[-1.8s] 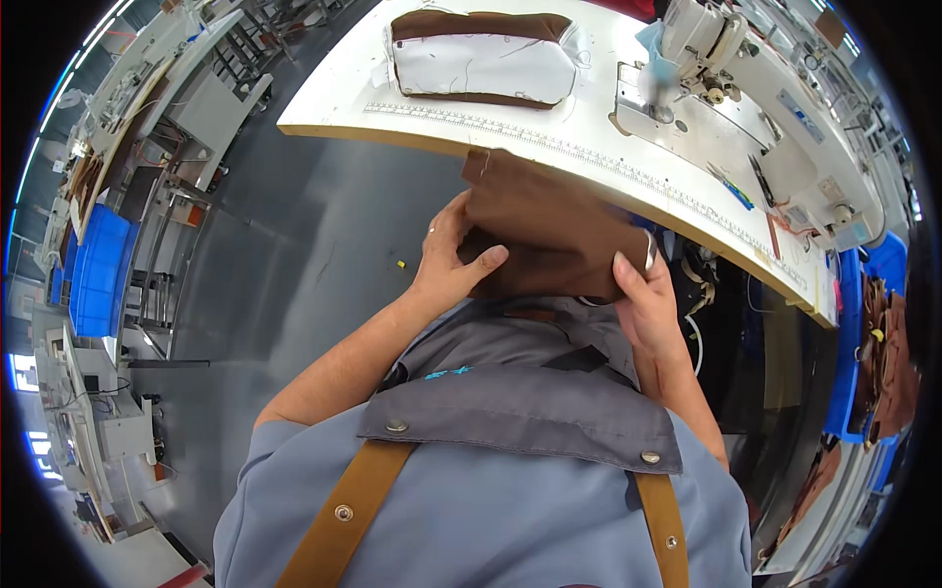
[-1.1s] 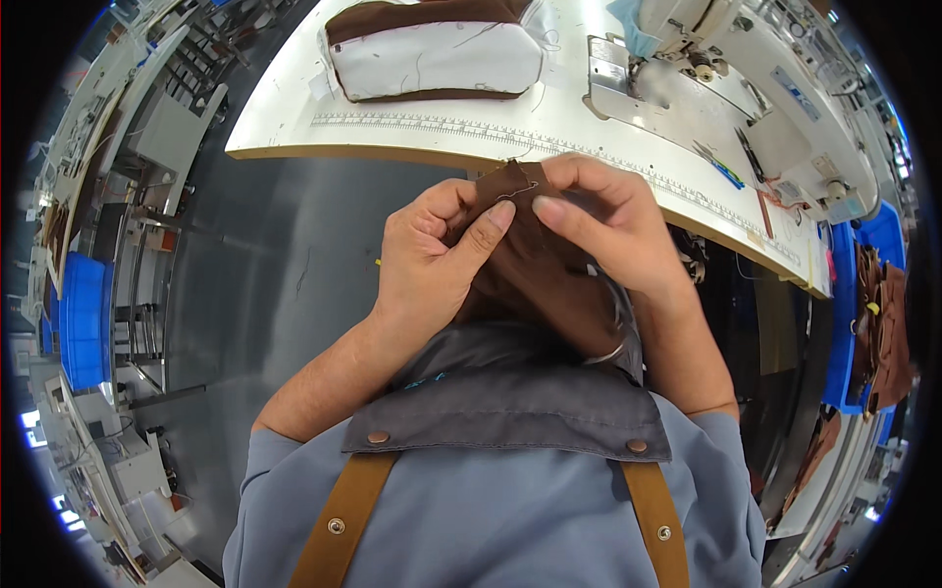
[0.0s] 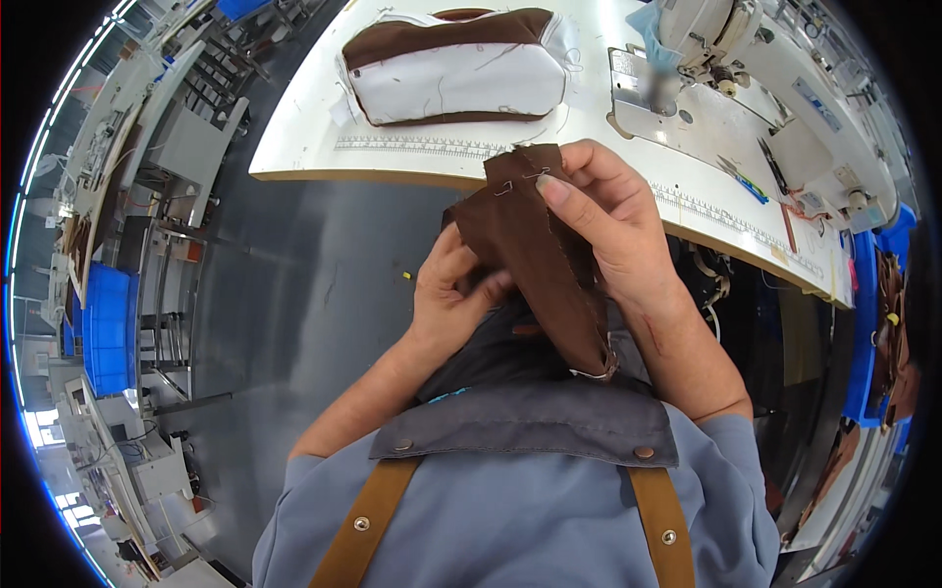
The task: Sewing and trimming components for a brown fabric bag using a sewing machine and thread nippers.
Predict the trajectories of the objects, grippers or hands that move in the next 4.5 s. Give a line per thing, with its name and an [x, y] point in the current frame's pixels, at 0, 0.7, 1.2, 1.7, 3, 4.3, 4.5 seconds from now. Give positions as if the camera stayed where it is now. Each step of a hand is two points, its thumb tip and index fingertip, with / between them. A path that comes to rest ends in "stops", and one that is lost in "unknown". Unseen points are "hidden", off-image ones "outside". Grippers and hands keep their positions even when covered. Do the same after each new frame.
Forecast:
brown fabric bag lining with zipper: [542, 257] [458, 172] [471, 136] [490, 153] [482, 160] [499, 133] [496, 131]
white and brown bag body: [453, 71] [453, 71] [453, 71] [461, 68] [448, 49] stops
left hand: [491, 246]/[486, 221] [401, 117]/[396, 105] [461, 59]/[461, 41] [460, 124]/[424, 51] [600, 127]/[611, 65] [560, 99]/[583, 77] [558, 101]/[593, 76]
right hand: [550, 185]/[541, 171] [548, 129]/[540, 116] [560, 111]/[561, 103] [567, 109]/[570, 103] [572, 100]/[583, 99] [585, 99]/[589, 100] [586, 103]/[593, 100]

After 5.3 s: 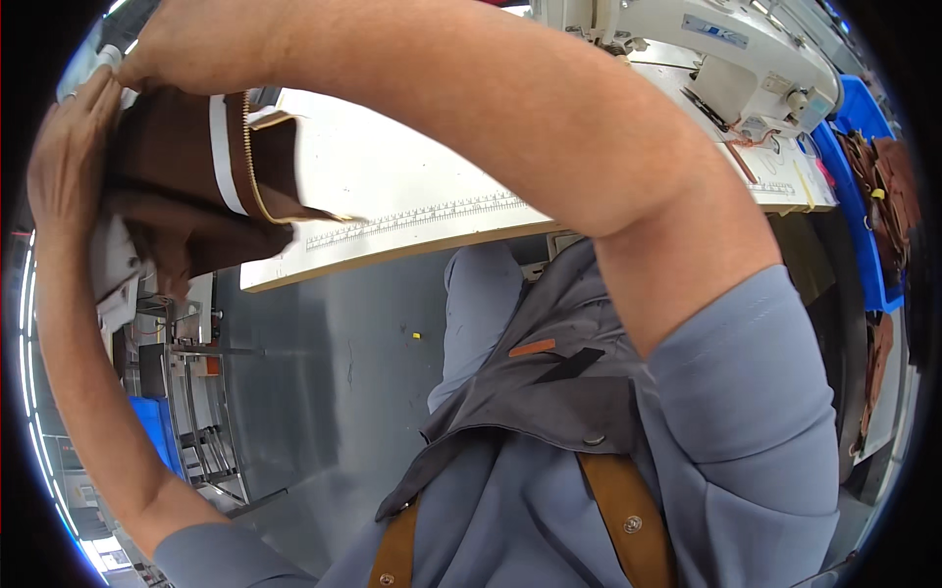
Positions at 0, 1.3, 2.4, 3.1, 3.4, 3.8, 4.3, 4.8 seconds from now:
brown fabric bag lining with zipper: [191, 176] [438, 116] [433, 112] [432, 106] [433, 104] [434, 103] [431, 103] [424, 103]
white and brown bag body: [96, 73] [437, 76] [437, 72] [435, 69] [438, 68] [440, 68] [438, 68] [428, 69]
left hand: [104, 106]/[112, 80] [536, 122]/[546, 105] [531, 118]/[546, 102] [531, 114]/[545, 102] [532, 114]/[545, 103] [534, 118]/[548, 106] [533, 121]/[545, 109] [529, 103]/[531, 102]
right hand: [145, 88]/[141, 90] [583, 116]/[581, 112] [581, 113]/[570, 108] [584, 87]/[585, 98] [600, 50]/[588, 82] [601, 48]/[587, 80] [584, 121]/[573, 112] [578, 117]/[575, 106]

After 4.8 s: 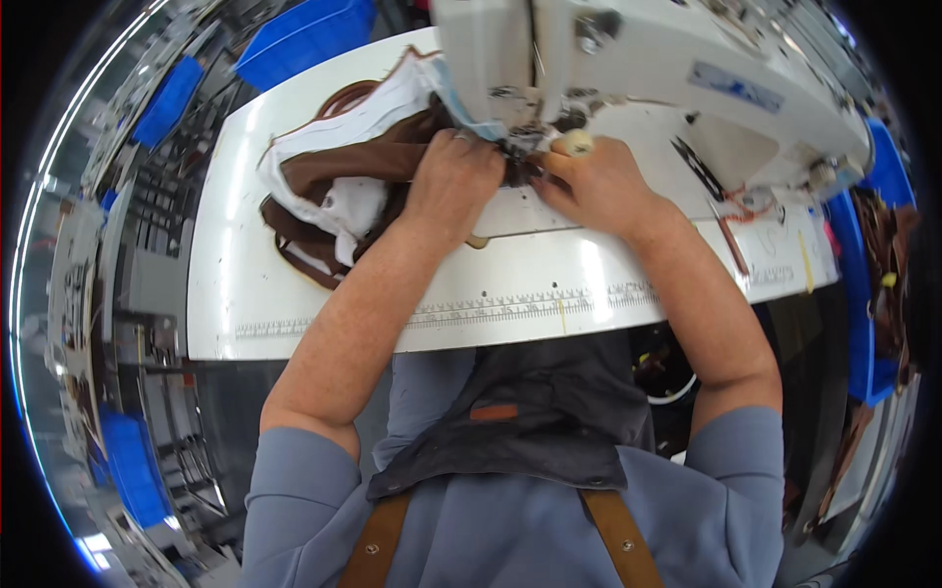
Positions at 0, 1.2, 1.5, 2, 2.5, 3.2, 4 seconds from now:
brown fabric bag lining with zipper: [353, 169] [321, 388] [333, 334] [120, 280] [311, 341] [270, 310] [340, 303]
white and brown bag body: [353, 129] [391, 330] [363, 288] [243, 130] [323, 184] stops
left hand: [483, 166]/[486, 164] [272, 370]/[226, 355] [263, 287]/[255, 260] unknown
right hand: [545, 184]/[544, 168] [244, 320]/[222, 314] [224, 268]/[221, 253] outside/[318, 1] [415, 257]/[442, 248] [405, 290]/[402, 277] [423, 223]/[423, 188]

